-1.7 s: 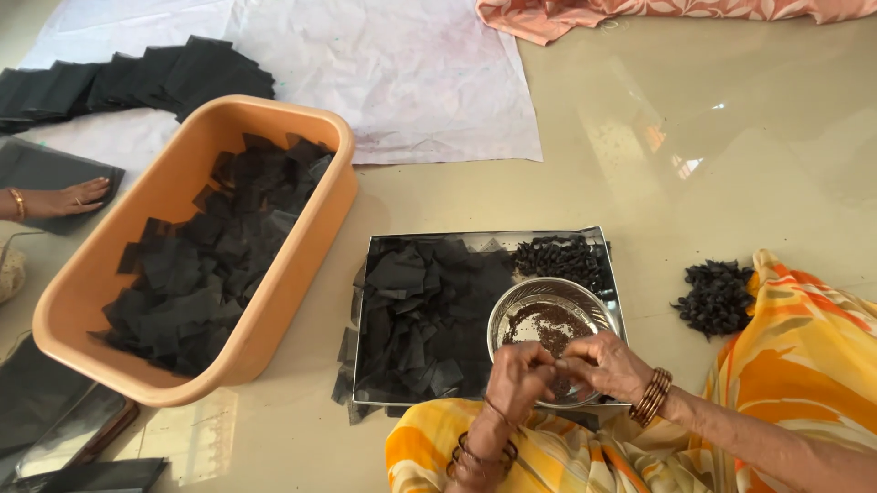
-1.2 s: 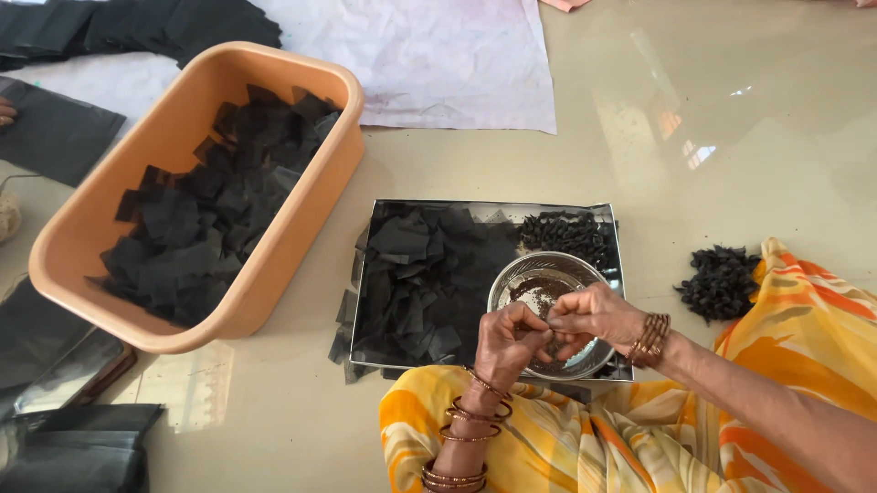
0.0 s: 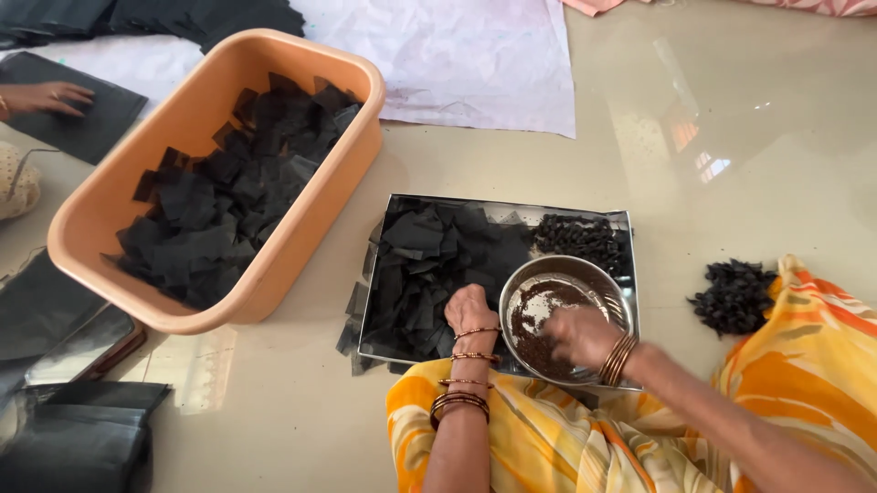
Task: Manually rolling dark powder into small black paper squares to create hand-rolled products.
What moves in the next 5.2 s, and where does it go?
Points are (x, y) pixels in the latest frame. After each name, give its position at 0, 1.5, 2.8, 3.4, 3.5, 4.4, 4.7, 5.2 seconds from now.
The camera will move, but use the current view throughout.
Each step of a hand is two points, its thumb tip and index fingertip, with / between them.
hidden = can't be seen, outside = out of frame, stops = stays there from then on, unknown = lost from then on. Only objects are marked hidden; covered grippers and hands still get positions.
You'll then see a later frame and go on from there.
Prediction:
small black paper square: hidden (522, 310) (535, 311) (555, 314) (559, 315) stops
left hand: (488, 312)/(482, 308) (512, 308)/(510, 292) (529, 309)/(531, 300) (550, 320)/(551, 315) (549, 321)/(553, 315) (546, 311)/(543, 308) (550, 310)/(540, 310) (542, 311)/(548, 306)
right hand: (554, 352)/(544, 333) (536, 301)/(531, 298) (574, 331)/(573, 329) (563, 327)/(582, 336) (574, 302)/(580, 310) (577, 309)/(574, 315) (573, 315)/(569, 316) (592, 318)/(583, 310)

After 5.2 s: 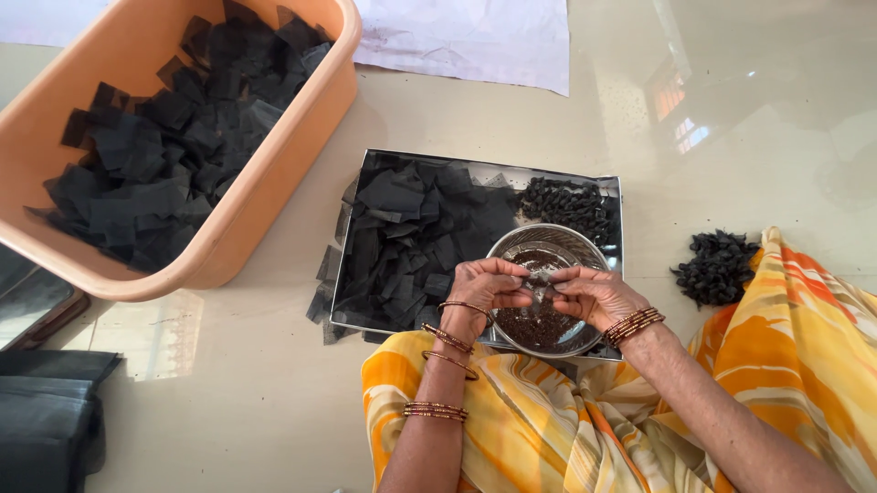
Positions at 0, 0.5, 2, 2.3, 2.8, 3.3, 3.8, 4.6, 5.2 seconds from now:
small black paper square: (540, 283) (537, 285) (527, 276) (528, 276) (543, 288) (536, 304) (555, 315) (554, 324) (543, 309)
left hand: (516, 277)/(523, 272) (521, 289)/(523, 277) (526, 272)/(522, 276) (518, 264)/(522, 267) (538, 292)/(535, 287) (527, 303)/(530, 300) (549, 320)/(555, 320) (546, 335)/(549, 328) (538, 306)/(538, 317)
right hand: (566, 285)/(557, 277) (554, 299)/(546, 280) (526, 285)/(523, 280) (532, 275)/(529, 271) (543, 280)/(544, 284) (556, 316)/(548, 305) (559, 316)/(562, 326) (566, 328)/(577, 336) (567, 318)/(550, 303)

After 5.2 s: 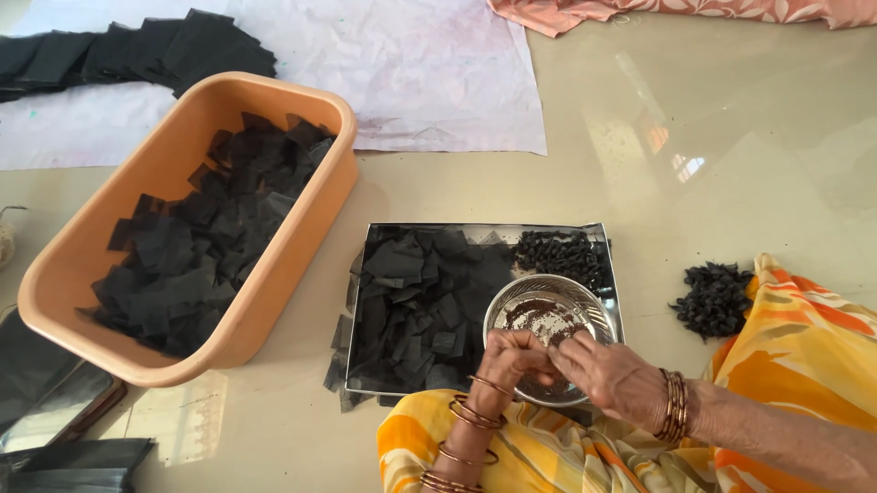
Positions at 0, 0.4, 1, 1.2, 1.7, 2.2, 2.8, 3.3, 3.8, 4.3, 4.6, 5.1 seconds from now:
small black paper square: (551, 356) (570, 368) (560, 375) (565, 382) (564, 353) (565, 370) (552, 366) (551, 363) hidden hidden hidden hidden
small black paper square: hidden hidden hidden hidden hidden hidden hidden hidden hidden hidden (450, 284) (460, 306)
left hand: (544, 354)/(546, 364) (562, 376)/(564, 380) (550, 380)/(556, 378) (558, 392)/(559, 389) (555, 365)/(558, 368) (560, 380)/(561, 376) (547, 371)/(553, 372) (551, 373)/(547, 371) (473, 317)/(461, 303) (455, 301)/(457, 294) (449, 290)/(449, 291) (459, 307)/(458, 309)
right hand: (578, 363)/(559, 349) (576, 381)/(582, 380) (588, 394)/(574, 378) (581, 399)/(586, 398) (576, 360)/(567, 339) (571, 377)/(582, 375) (574, 376)/(551, 364) (554, 364)/(557, 371) (561, 237)/(561, 245) (542, 231)/(560, 237) (564, 379)/(576, 366) (549, 373)/(543, 371)

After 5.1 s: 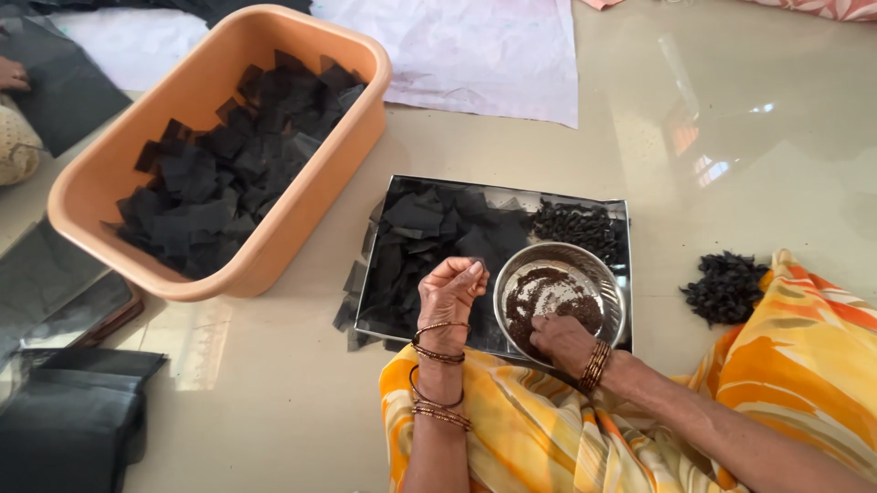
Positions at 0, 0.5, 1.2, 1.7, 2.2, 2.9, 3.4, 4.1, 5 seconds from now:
small black paper square: (476, 264) (506, 265) (540, 288) (531, 285) (531, 299) (527, 282) (527, 300) (534, 296) (545, 298)
left hand: (475, 265)/(473, 267) (508, 275)/(499, 262) (550, 304)/(531, 302) (516, 279)/(508, 276) (523, 292)/(526, 283) (518, 286)/(515, 272) (519, 295)/(519, 284) (524, 305)/(530, 287) (528, 293)/(534, 288)
right hand: (549, 345)/(543, 342) (543, 331)/(538, 327) (548, 285)/(550, 281) (551, 277)/(551, 261) (541, 299)/(545, 295) (548, 354)/(542, 346) (565, 292)/(560, 289) (549, 282)/(539, 282) (558, 294)/(558, 294)

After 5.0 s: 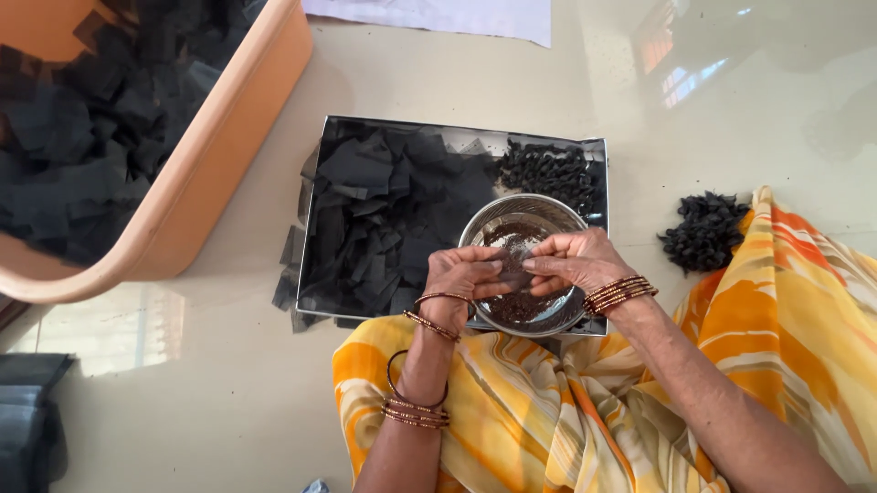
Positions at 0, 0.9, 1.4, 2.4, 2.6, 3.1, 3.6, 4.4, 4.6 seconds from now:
left hand: (497, 262)/(503, 254) (498, 265)/(498, 263) (498, 269)/(501, 263) (514, 273)/(513, 268) (513, 273)/(516, 271) (515, 273)/(514, 265) (509, 278)/(507, 273) (520, 278)/(521, 269) (515, 273)/(518, 263)
right hand: (530, 261)/(529, 260) (537, 261)/(532, 258) (542, 268)/(530, 262) (532, 271)/(523, 267) (532, 271)/(520, 260) (538, 273)/(531, 273) (519, 289)/(524, 285) (530, 280)/(531, 282) (527, 278)/(527, 274)

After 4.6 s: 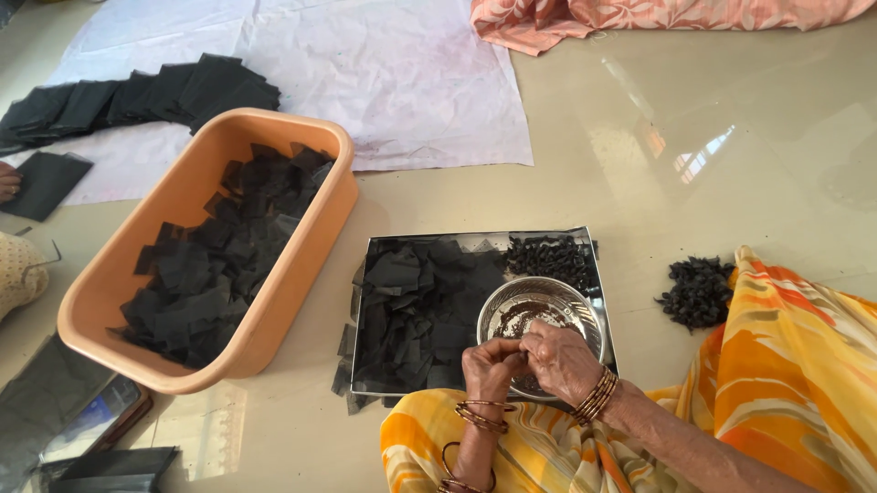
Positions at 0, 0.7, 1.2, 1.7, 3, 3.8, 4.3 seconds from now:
small black paper square: (525, 351) (533, 360) (530, 358) (536, 355) (545, 361) (557, 366) (560, 384)
left hand: (522, 351)/(524, 342) (527, 357)/(527, 357) (528, 365)/(527, 361) (536, 365)/(534, 350) (538, 369)/(538, 361) (553, 376)/(551, 386) (551, 392)/(550, 385)
right hand: (532, 354)/(531, 350) (540, 354)/(534, 348) (565, 366)/(531, 351) (541, 355)/(546, 352) (580, 366)/(544, 347) (568, 383)/(564, 363) (588, 395)/(584, 384)

